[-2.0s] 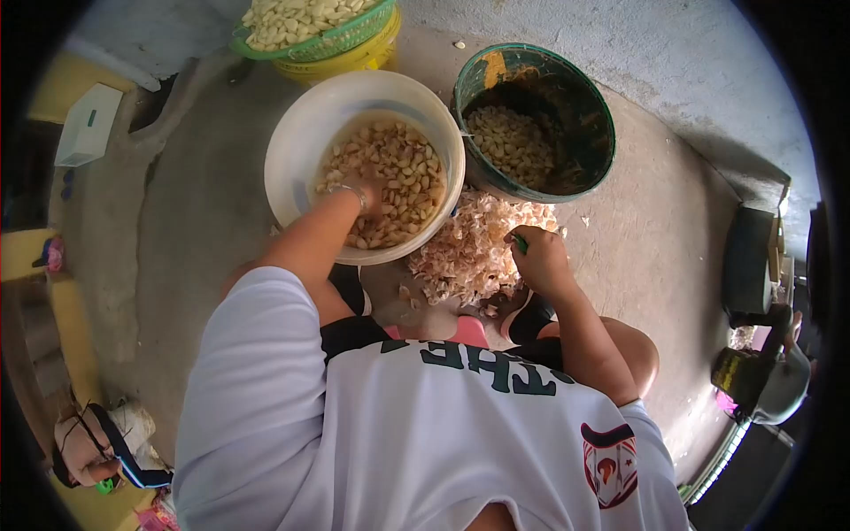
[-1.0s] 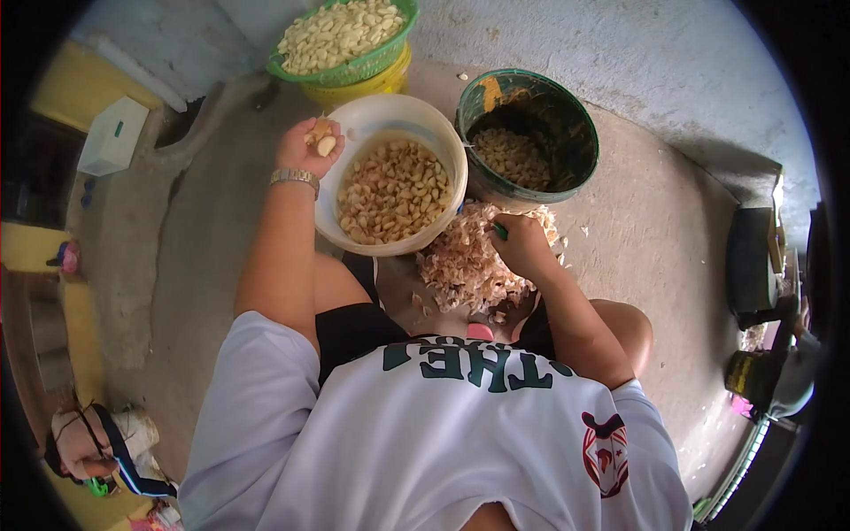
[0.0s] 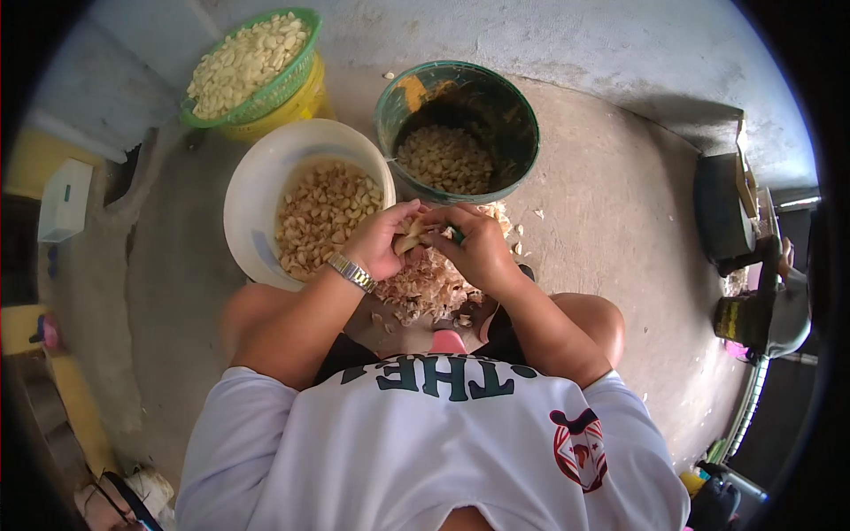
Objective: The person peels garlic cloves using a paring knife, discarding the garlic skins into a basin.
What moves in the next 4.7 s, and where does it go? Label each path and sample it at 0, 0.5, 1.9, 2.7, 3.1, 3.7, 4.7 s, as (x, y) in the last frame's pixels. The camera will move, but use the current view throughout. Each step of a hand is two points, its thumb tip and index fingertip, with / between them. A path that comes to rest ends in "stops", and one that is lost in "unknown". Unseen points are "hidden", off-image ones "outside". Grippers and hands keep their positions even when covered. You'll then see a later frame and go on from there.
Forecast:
green utility knife: (457, 236) (465, 230) (466, 230) (480, 258) (486, 246) (466, 221) (481, 230)
handful of garlic cloves: (408, 240) (408, 247) (413, 243) (405, 243) (384, 212) (300, 209) (313, 229)
garlic clove: hidden (429, 223) (434, 217) (419, 202) (411, 194) hidden hidden
left hand: (414, 205)/(427, 215) (424, 213)/(431, 223) (432, 221)/(431, 223) (417, 207)/(422, 211) (389, 175)/(402, 180) (290, 184)/(306, 179) (311, 188)/(327, 193)
right hand: (436, 237)/(434, 216) (441, 225)/(439, 214) (444, 231)/(449, 222) (455, 232)/(453, 210) (458, 228)/(461, 226) (415, 213)/(419, 210) (429, 218)/(433, 220)

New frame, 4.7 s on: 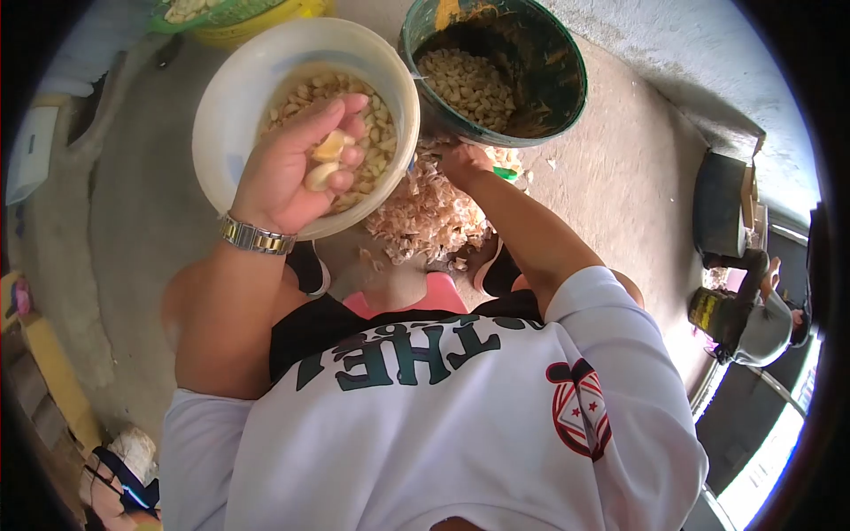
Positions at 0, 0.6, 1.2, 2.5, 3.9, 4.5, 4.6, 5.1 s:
green utility knife: (503, 174) (460, 153) (465, 178) (504, 178) (517, 230) (524, 229) stops
handful of garlic cloves: (327, 159) (292, 168) (363, 190) (458, 183) (446, 175) (455, 187) stops
left hand: (332, 98)/(353, 108) (288, 108)/(306, 136) (383, 154)/(389, 157) (489, 157)/(484, 156) (475, 144)/(473, 134) (478, 154)/(480, 142) stops
right hand: (446, 151)/(448, 153) (410, 157)/(415, 160) (433, 182)/(425, 161) (503, 184)/(496, 161) (519, 173)/(498, 154) (526, 169)/(508, 177) (519, 173)/(501, 171) (528, 177)/(509, 159)

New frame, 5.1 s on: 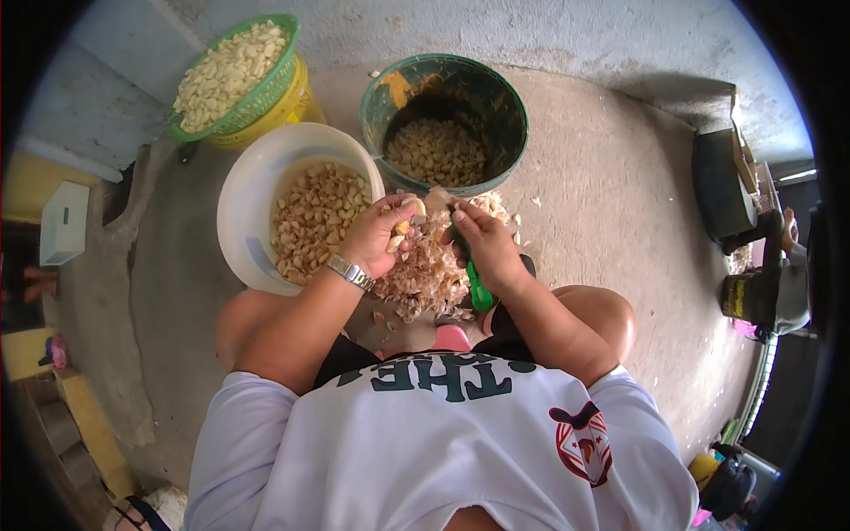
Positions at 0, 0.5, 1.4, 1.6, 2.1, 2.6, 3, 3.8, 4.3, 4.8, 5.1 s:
green utility knife: (470, 263) (434, 220) (487, 256) (494, 259) (503, 255) (525, 244) (513, 199) (491, 136) (488, 151) (465, 158) (459, 176)
handful of garlic cloves: (398, 236) (400, 243) (412, 253) (437, 252) (428, 245) (418, 172) (412, 269) (388, 260) (364, 234) (360, 244) (363, 244)
garlic clove: (418, 207) (418, 203) (444, 212) (444, 211) (447, 205) (451, 151) hidden hidden hidden hidden hidden
left hand: (411, 204)/(413, 200) (412, 206)/(414, 205) (428, 225)/(434, 213) (454, 223)/(461, 209) (440, 211)/(452, 196) (426, 135)/(433, 138) (433, 243)/(438, 254) (398, 231)/(413, 248) (364, 209)/(389, 223) (363, 219)/(383, 228) (358, 213)/(384, 217)
right hand: (458, 215)/(447, 205) (432, 228)/(430, 211) (478, 206)/(461, 216) (484, 208)/(469, 218) (506, 196)/(479, 195) (532, 184)/(512, 190) (474, 247)/(481, 234) (481, 134)/(487, 135) (449, 166)/(451, 167) (427, 166)/(430, 162) (448, 139)/(451, 133)

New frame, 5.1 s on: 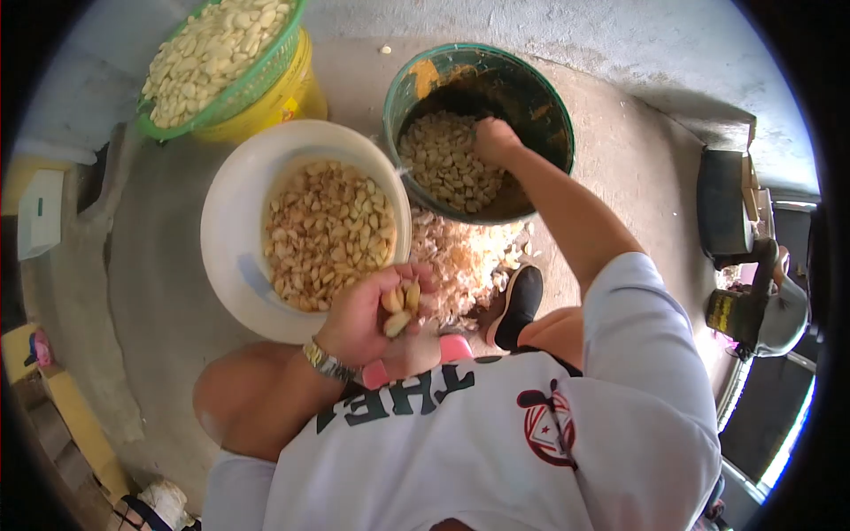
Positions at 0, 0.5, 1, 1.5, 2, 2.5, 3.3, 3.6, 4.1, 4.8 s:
green utility knife: (490, 194) (491, 316) (534, 327) (532, 315) (503, 300) (496, 291) (525, 331) (521, 335) (526, 341) (534, 330)
handful of garlic cloves: (400, 307) (435, 339) (458, 336) (460, 321) hidden hidden (456, 309) (460, 311) (456, 312) (448, 323)
garlic clove: hidden hidden (498, 300) (494, 285) (482, 274) (478, 274) (485, 268) (488, 271) (486, 270) (477, 286)
left hand: (394, 268)/(424, 271) (443, 304)/(467, 301) (481, 303)/(483, 293) (483, 288)/(485, 284) (484, 286)/(480, 276) (483, 284)/(476, 276) (479, 275)/(474, 263) (483, 281)/(474, 268) (478, 279)/(474, 266) (474, 290)/(478, 272)
right hand: (476, 145)/(479, 137) (465, 321)/(476, 316) (513, 302)/(506, 296) (506, 295)/(507, 291) (505, 307)/(497, 272) (499, 304)/(493, 276) (530, 288)/(506, 265) (516, 290)/(492, 282) (522, 290)/(507, 304) (524, 286)/(506, 281)

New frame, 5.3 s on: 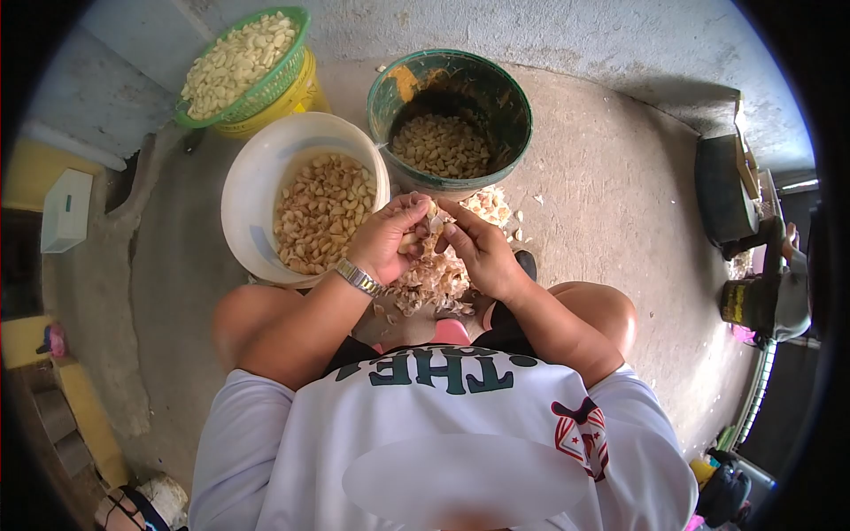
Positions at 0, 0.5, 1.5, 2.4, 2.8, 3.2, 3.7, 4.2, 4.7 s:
green utility knife: (449, 223) (444, 222) (494, 254) (478, 270) (470, 264) (484, 272) (479, 263) (474, 253) (477, 242)
handful of garlic cloves: (408, 243) (411, 244) (418, 165) (398, 229) (392, 209) (398, 228) (395, 207) (401, 228) (405, 227)
garlic clove: (430, 208) (432, 210) (435, 144) hidden hidden hidden hidden hidden hidden
left hand: (423, 205)/(422, 203) (425, 206)/(423, 207) (422, 137)/(427, 145) (421, 214)/(418, 203) (421, 216)/(416, 202) (415, 200)/(416, 194) (425, 211)/(422, 204) (426, 205)/(424, 197) (419, 198)/(426, 190)
right hand: (447, 231)/(444, 203) (443, 229)/(440, 203) (476, 202)/(466, 215) (444, 218)/(433, 207) (441, 214)/(431, 204) (448, 205)/(437, 195) (445, 221)/(438, 200) (454, 203)/(439, 200) (466, 193)/(452, 188)

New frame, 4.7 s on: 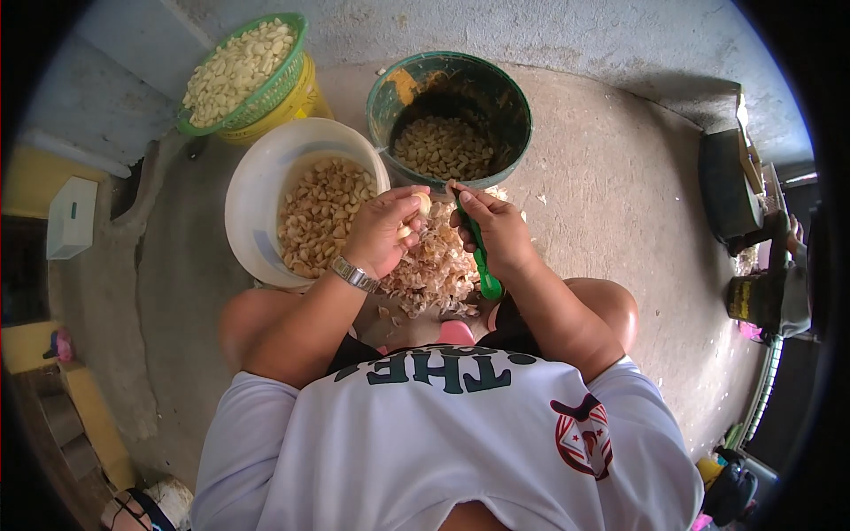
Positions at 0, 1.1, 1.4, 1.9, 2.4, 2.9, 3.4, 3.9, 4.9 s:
green utility knife: (477, 244) (445, 203) (470, 219) (515, 248) hidden hidden hidden hidden (466, 248)
handful of garlic cloves: (404, 231) (403, 236) (407, 236) (400, 218) (395, 202) (392, 232) (389, 208) (391, 207) (398, 230)
left hand: (417, 201)/(424, 193) (419, 198)/(423, 199) (429, 213)/(431, 200) (441, 204)/(441, 203) (406, 183)/(413, 177) (412, 206)/(412, 197) stops
right hand: (464, 195)/(450, 190) (451, 209)/(443, 197) (449, 212)/(445, 200) (509, 194)/(490, 188) (463, 235)/(473, 225) (436, 229)/(430, 213) (438, 225)/(429, 205) (441, 229)/(432, 206) (451, 203)/(439, 191)

